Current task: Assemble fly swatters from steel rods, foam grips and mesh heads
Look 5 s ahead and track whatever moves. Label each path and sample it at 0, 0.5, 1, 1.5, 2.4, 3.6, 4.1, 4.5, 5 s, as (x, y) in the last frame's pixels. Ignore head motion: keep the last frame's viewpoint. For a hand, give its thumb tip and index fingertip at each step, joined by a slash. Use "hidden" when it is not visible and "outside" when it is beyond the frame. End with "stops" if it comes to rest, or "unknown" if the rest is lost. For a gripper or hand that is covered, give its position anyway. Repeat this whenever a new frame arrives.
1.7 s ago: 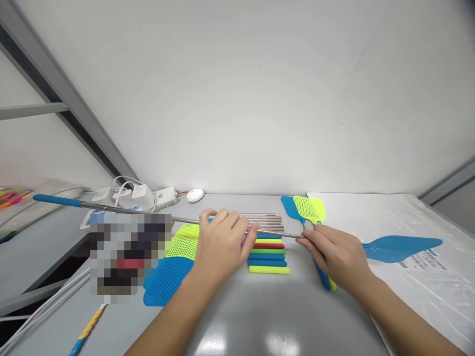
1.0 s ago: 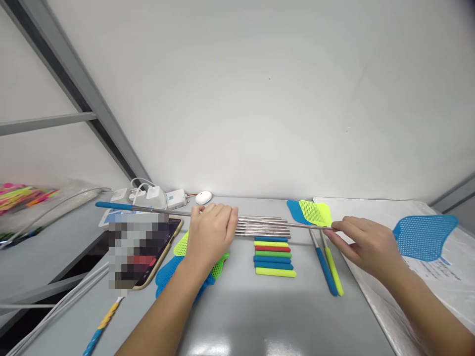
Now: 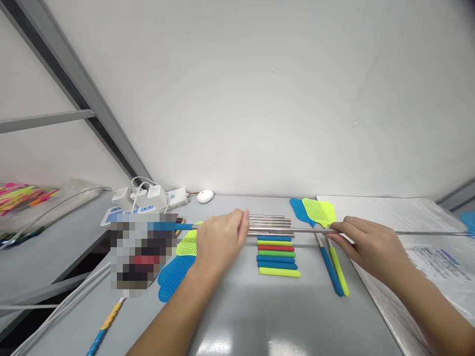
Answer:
blue fly swatter with telescopic rod: (319, 230) (338, 238) (351, 251) (356, 251) (355, 240) (354, 258) (330, 242) (331, 256) (292, 230)
left hand: (246, 218)/(238, 231) (247, 218)/(240, 228) (258, 229)/(248, 242) (247, 220)/(238, 234) (239, 216)/(233, 233) (274, 238)/(264, 252) (237, 215)/(227, 233) (265, 233)/(256, 249) (240, 215)/(232, 233)
right hand: (330, 237)/(332, 234) (326, 242)/(327, 237) (321, 252)/(327, 250) (315, 248)/(312, 243) (329, 243)/(327, 241) (310, 259)/(317, 263) (320, 243)/(321, 246) (309, 259)/(306, 256) (341, 235)/(333, 212)

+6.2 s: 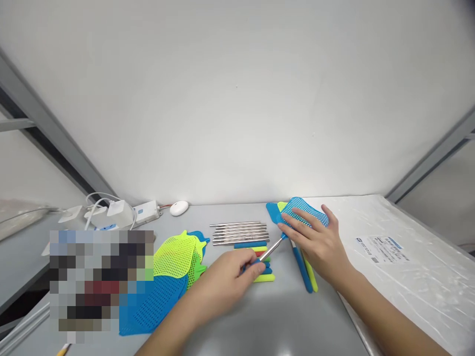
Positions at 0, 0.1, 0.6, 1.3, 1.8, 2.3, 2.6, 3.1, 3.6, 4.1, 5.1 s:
blue fly swatter with telescopic rod: (273, 247) (280, 255) (290, 230) (298, 241) (296, 242) (300, 240) (305, 230) (324, 241) (321, 240) (316, 239) (305, 240)
left hand: (264, 262)/(252, 277) (276, 270)/(261, 284) (288, 232)/(280, 245) (300, 244)/(289, 250) (293, 239)/(286, 243) (292, 237)/(284, 239) (298, 230)/(290, 236) (319, 239)/(311, 241) (333, 296)/(327, 285) (327, 292)/(322, 287) (265, 302)/(250, 288)
right hand: (303, 231)/(281, 224) (304, 226)/(288, 214) (304, 218)/(304, 217) (299, 230)/(300, 227) (298, 228)/(300, 227) (298, 228)/(300, 232) (305, 217)/(306, 224) (322, 204)/(317, 209) (305, 219)/(301, 209) (307, 219)/(301, 211) (283, 237)/(275, 236)

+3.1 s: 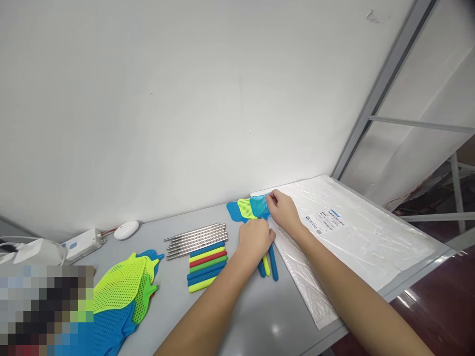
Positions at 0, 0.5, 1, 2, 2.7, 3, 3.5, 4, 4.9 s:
blue fly swatter with telescopic rod: (266, 231) (264, 232) (262, 231) (241, 239) stops
telescopic steel rod: (193, 231) (193, 231) (193, 231) (193, 231) (191, 235) (190, 220) (229, 225) (228, 250) (227, 239)
neon yellow foam grip: (207, 283) (207, 283) (207, 283) (207, 283) (207, 283) (207, 283) (207, 291) (208, 299) (187, 295)
left hand: (270, 230)/(265, 232) (279, 279)/(277, 270) (276, 277)/(273, 273) (216, 306)/(203, 297) (208, 296)/(194, 285) (210, 303)/(194, 294) (208, 299)/(196, 300) (202, 307)/(203, 299) (196, 296)/(202, 290)
right hand: (268, 196)/(267, 202) (260, 213)/(258, 205) (263, 212)/(259, 206) (236, 236)/(231, 236) (187, 237)/(189, 238) (189, 223)/(190, 222) (229, 241)/(231, 231) (223, 255)/(221, 264) (231, 225)/(229, 233)

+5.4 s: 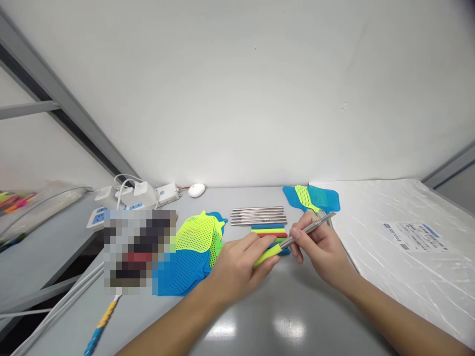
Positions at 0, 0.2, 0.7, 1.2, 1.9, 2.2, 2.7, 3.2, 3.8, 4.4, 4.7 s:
telescopic steel rod: (304, 232) (306, 239) (292, 249) (288, 252) (285, 242) (272, 245) (276, 262) (274, 271) (280, 274) (283, 257) (288, 246)
neon yellow foam grip: (266, 255) (259, 254) (242, 255) (244, 258) (250, 246) (239, 243) (238, 255) (239, 265) (247, 268) (261, 238) (271, 218)
neon yellow mesh swatter head: (196, 232) (196, 232) (196, 232) (196, 232) (196, 232) (196, 232) (196, 232) (196, 232) (196, 232) (199, 236) (206, 235)
left hand: (273, 260)/(279, 239) (251, 236)/(261, 230) (203, 207)/(236, 214) (208, 210)/(243, 219) (255, 233)/(252, 244) (240, 227)/(240, 239) (189, 208)/(257, 243) (200, 215)/(261, 243) (209, 222)/(266, 250) (207, 206)/(205, 205) (212, 217)/(203, 216)
right hand: (293, 230)/(298, 237) (290, 235)/(302, 243) (276, 248)/(289, 254) (271, 250)/(283, 256) (280, 242)/(279, 242) (277, 250)/(270, 246) (271, 262)/(281, 274) (267, 274)/(273, 283) (267, 278)/(270, 280) (272, 255)/(271, 264) (279, 240)/(276, 248)

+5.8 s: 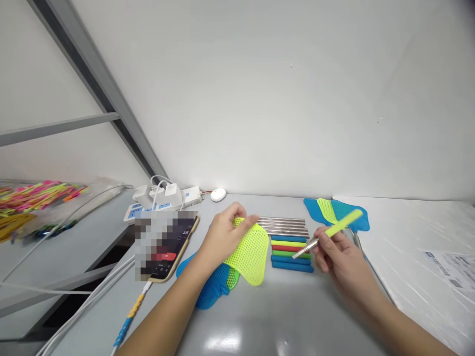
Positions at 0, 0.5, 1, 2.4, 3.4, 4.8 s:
telescopic steel rod: (314, 243) (309, 251) (310, 260) (316, 238) (274, 249) (321, 280)
neon yellow foam grip: (344, 222) (344, 227) (342, 234) (368, 245) (300, 297) (365, 326)
neon yellow mesh swatter head: (249, 251) (267, 302) (261, 315) (267, 229) (250, 200) (272, 224)
left hand: (256, 218)/(246, 225) (295, 273)/(289, 279) (294, 283)/(284, 290) (274, 231)/(277, 227) (261, 215)/(264, 222) (299, 247)/(303, 259)
right hand: (319, 233)/(312, 236) (318, 235)/(315, 242) (310, 251)/(314, 256) (327, 235)/(317, 233) (299, 342)/(277, 274) (305, 256)/(298, 273)

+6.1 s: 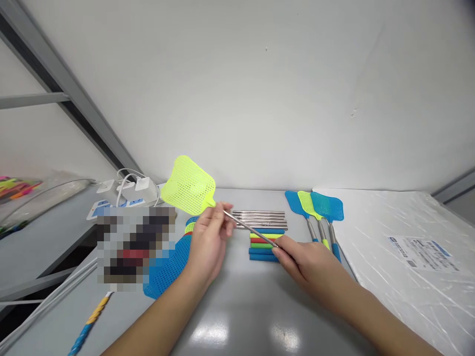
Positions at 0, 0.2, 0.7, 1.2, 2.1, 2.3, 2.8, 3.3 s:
telescopic steel rod: (250, 229) (253, 237) (235, 221) (219, 218) (199, 231) (190, 215) (172, 223) (159, 224)
neon yellow foam grip: (304, 265) (308, 264) (311, 260) (316, 249) (320, 249) (329, 236) (325, 243) (331, 249)
neon yellow mesh swatter head: (189, 187) (188, 201) (147, 173) (109, 179) (38, 204) (2, 187) outside outside
left hand: (225, 208)/(236, 211) (266, 234)/(277, 244) (218, 206)/(230, 215) (184, 199)/(195, 208) (252, 226)/(242, 252) (218, 206)/(210, 234) (223, 213)/(224, 241) (235, 221)/(235, 249)
right hand: (277, 253)/(280, 258) (276, 254)/(280, 256) (278, 247)/(288, 255) (285, 244)/(295, 248) (280, 246)/(289, 251) (293, 233)/(303, 239) (286, 242)/(294, 245) (280, 246)/(293, 252)

